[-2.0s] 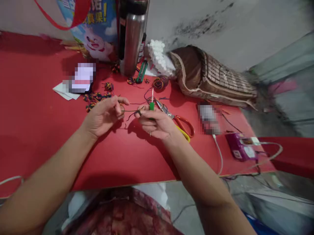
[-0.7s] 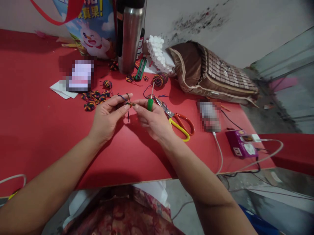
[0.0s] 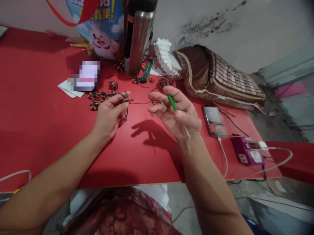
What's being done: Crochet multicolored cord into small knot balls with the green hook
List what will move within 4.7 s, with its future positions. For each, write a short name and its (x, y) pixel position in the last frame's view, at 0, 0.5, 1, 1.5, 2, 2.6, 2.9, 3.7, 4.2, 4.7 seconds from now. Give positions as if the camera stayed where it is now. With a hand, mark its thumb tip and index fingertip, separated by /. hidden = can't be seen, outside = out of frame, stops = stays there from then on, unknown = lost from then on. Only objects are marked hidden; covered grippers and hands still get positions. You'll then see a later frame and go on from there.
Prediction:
green crochet hook: (173, 103) (165, 112) (163, 117) (162, 116) (161, 118) (156, 118) (156, 117) (166, 110) (166, 109) (157, 113)
multicolored cord with crocheted knot: (128, 101) (128, 102) (132, 105) (136, 107) (138, 111) (137, 112) (138, 113) (148, 109) (149, 108) (141, 116)
left hand: (130, 105)/(129, 94) (130, 105)/(130, 93) (136, 108)/(135, 96) (139, 112)/(137, 96) (140, 115)/(135, 88) (141, 116)/(140, 90) (138, 115)/(141, 95) (140, 110)/(144, 116) (140, 109)/(138, 121) (136, 103)/(146, 93)
right hand: (179, 107)/(164, 89) (163, 92)/(145, 107) (157, 100)/(150, 109) (151, 102)/(149, 107) (142, 108)/(142, 107) (138, 112)/(135, 110) (139, 111)/(135, 113) (151, 102)/(146, 105) (151, 102)/(147, 105) (145, 105)/(140, 110)

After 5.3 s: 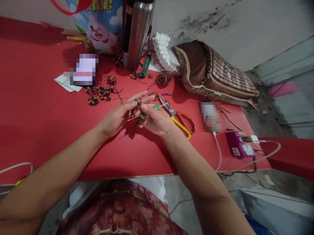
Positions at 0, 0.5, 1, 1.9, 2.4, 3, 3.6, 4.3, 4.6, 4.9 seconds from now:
green crochet hook: (151, 110) (151, 109) (152, 108) (147, 109) (149, 110) (156, 105) (153, 104) stops
multicolored cord with crocheted knot: (141, 116) (139, 116) (138, 113) (133, 105) (130, 105) (141, 108) (139, 106) (137, 101) (134, 100) (135, 100)
left hand: (140, 102)/(151, 96) (138, 102)/(147, 87) unknown
right hand: (140, 103)/(136, 112) (136, 102)/(135, 111) (138, 100)/(135, 109) (135, 103)/(135, 113) (136, 101)/(130, 107) (144, 89)/(140, 105) (143, 91)/(141, 103) (144, 97)/(138, 93) (143, 99)/(135, 92) (143, 103)/(137, 93)

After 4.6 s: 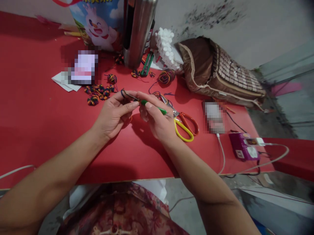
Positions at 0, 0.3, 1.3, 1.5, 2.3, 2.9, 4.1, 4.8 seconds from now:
green crochet hook: (154, 107) (156, 108) (161, 107) (164, 107) (167, 105) stops
left hand: (142, 103)/(136, 95) (141, 106)/(137, 94) (138, 108)/(137, 90) (139, 109)/(139, 89) (139, 107)/(137, 89) (139, 107)/(137, 89) (139, 107)/(134, 89) (138, 107)/(136, 92)
right hand: (145, 101)/(137, 93) (146, 104)/(139, 94) (153, 96)/(144, 103) (159, 91)/(147, 107) (165, 88)/(151, 103) (168, 86)/(153, 105) (167, 94)/(150, 104) (169, 92)/(150, 103)

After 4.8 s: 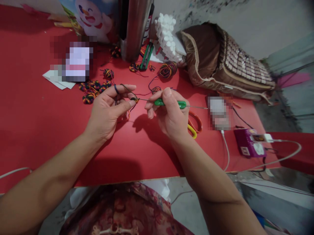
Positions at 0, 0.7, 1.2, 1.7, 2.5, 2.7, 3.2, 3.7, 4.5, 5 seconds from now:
green crochet hook: (170, 104) (170, 105) (166, 113) (161, 118) (164, 110) (148, 125) (150, 122) (147, 123) (160, 113) (159, 113)
multicolored cord with crocheted knot: (134, 100) (133, 99) (133, 99) (131, 99) stops
left hand: (136, 104)/(134, 88) (135, 101)/(133, 89) (139, 100)/(132, 90) (137, 99)/(133, 92) (134, 98)/(133, 91) (132, 99)/(131, 92) (138, 95)/(128, 88) (135, 96)/(125, 87) (131, 98)/(125, 88) (132, 99)/(126, 88)
right hand: (171, 87)/(149, 99) (163, 90)/(149, 101) (155, 99)/(141, 106) (146, 106)/(135, 111) (150, 99)/(140, 106) (133, 117)/(126, 114) (135, 114)/(128, 111) (136, 112)/(126, 107) (141, 106)/(134, 104) (142, 106)/(133, 105)

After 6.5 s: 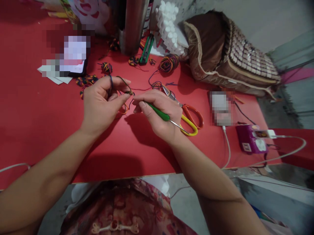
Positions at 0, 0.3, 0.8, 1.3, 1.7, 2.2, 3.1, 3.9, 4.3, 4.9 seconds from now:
green crochet hook: (158, 112) (152, 113) (150, 112) (141, 116) (138, 113) (142, 113) (136, 113) (143, 114) (146, 110) (139, 113)
left hand: (133, 93)/(132, 84) (133, 92)/(125, 82) (135, 95)/(127, 83) (131, 92)/(125, 83) (129, 92)/(122, 77) (132, 95)/(129, 85) (130, 92)/(125, 74) (123, 95)/(126, 78) (125, 93)/(127, 77) (127, 92)/(120, 76)
right hand: (139, 104)/(130, 104) (137, 107)/(124, 104) (134, 106)/(126, 99) (133, 109)/(124, 96) (131, 108)/(125, 96) (133, 109)/(125, 97) (130, 109)/(125, 96) (131, 108)/(127, 101) (134, 105)/(129, 99) (131, 109)/(125, 98)

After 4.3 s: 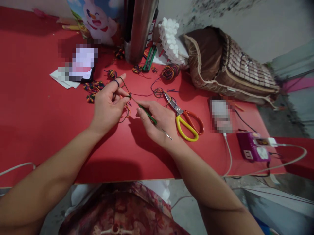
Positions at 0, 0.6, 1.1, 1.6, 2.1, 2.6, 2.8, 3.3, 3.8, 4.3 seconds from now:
green crochet hook: (148, 115) (142, 117) (138, 121) (140, 120) (150, 114) (150, 113) (141, 118) (142, 119) (140, 119) (143, 120)
left hand: (129, 98)/(132, 84) (131, 98)/(125, 83) (134, 95)/(124, 70) (137, 97)/(125, 68) (137, 97)/(125, 76) (135, 97)/(125, 76) (137, 96)/(125, 78) (137, 98)/(119, 63) (140, 98)/(119, 56) (133, 98)/(126, 63)
right hand: (137, 110)/(132, 104) (134, 114)/(129, 103) (134, 116)/(129, 101) (136, 115)/(129, 102) (141, 112)/(133, 103) (140, 111)/(132, 101) (135, 115)/(128, 97) (135, 114)/(128, 100) (135, 115)/(129, 100) (134, 114)/(129, 104)

